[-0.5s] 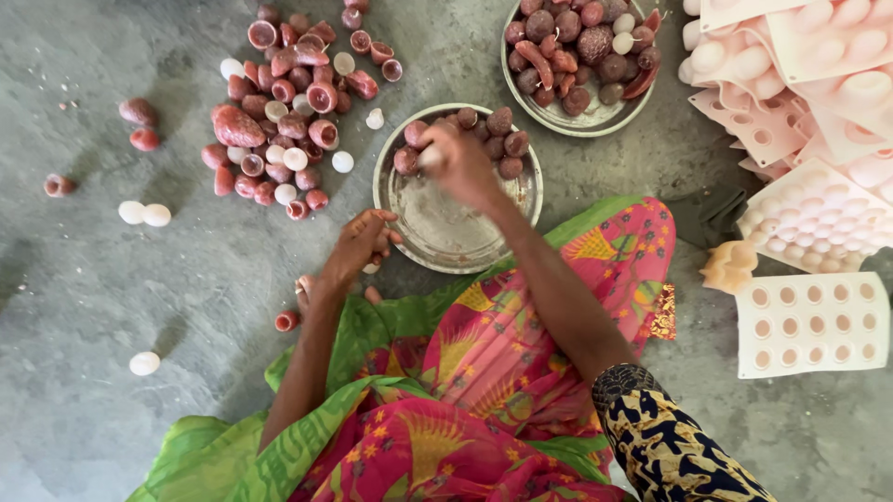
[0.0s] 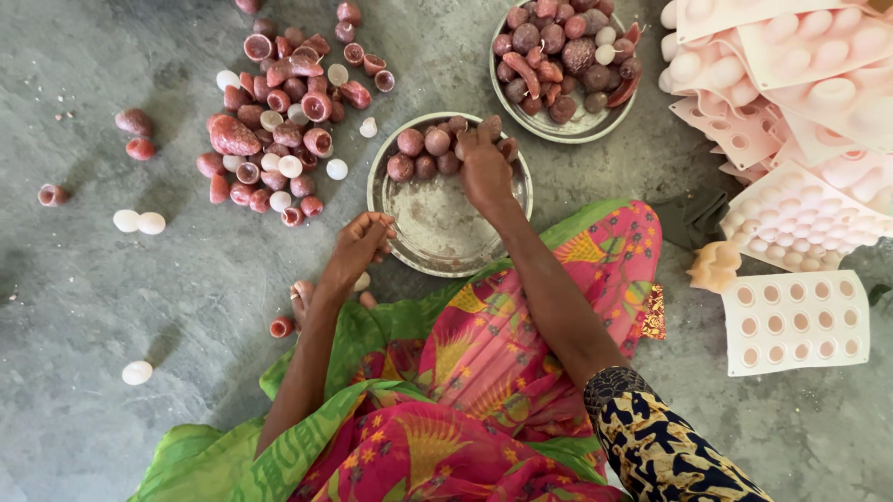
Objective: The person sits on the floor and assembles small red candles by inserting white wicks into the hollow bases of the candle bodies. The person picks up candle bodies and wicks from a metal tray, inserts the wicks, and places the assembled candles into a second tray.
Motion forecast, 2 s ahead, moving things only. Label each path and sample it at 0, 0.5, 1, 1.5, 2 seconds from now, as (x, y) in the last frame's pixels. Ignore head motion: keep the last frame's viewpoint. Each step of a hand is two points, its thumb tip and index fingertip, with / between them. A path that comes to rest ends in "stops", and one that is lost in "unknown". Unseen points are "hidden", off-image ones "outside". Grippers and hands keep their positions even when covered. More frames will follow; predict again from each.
small white wax ball: (447, 156) (466, 150) stops
round dark red candle: (458, 125) (458, 125) (450, 108) (428, 121) (428, 121)
left hand: (384, 222)/(393, 221) (376, 211)/(388, 205) (371, 207)/(383, 203) (355, 210)/(356, 202) (278, 192)/(265, 175)
right hand: (469, 160)/(460, 134) (383, 235)/(375, 206) (457, 116)/(444, 96) (458, 124)/(440, 92) (354, 284)/(351, 270)

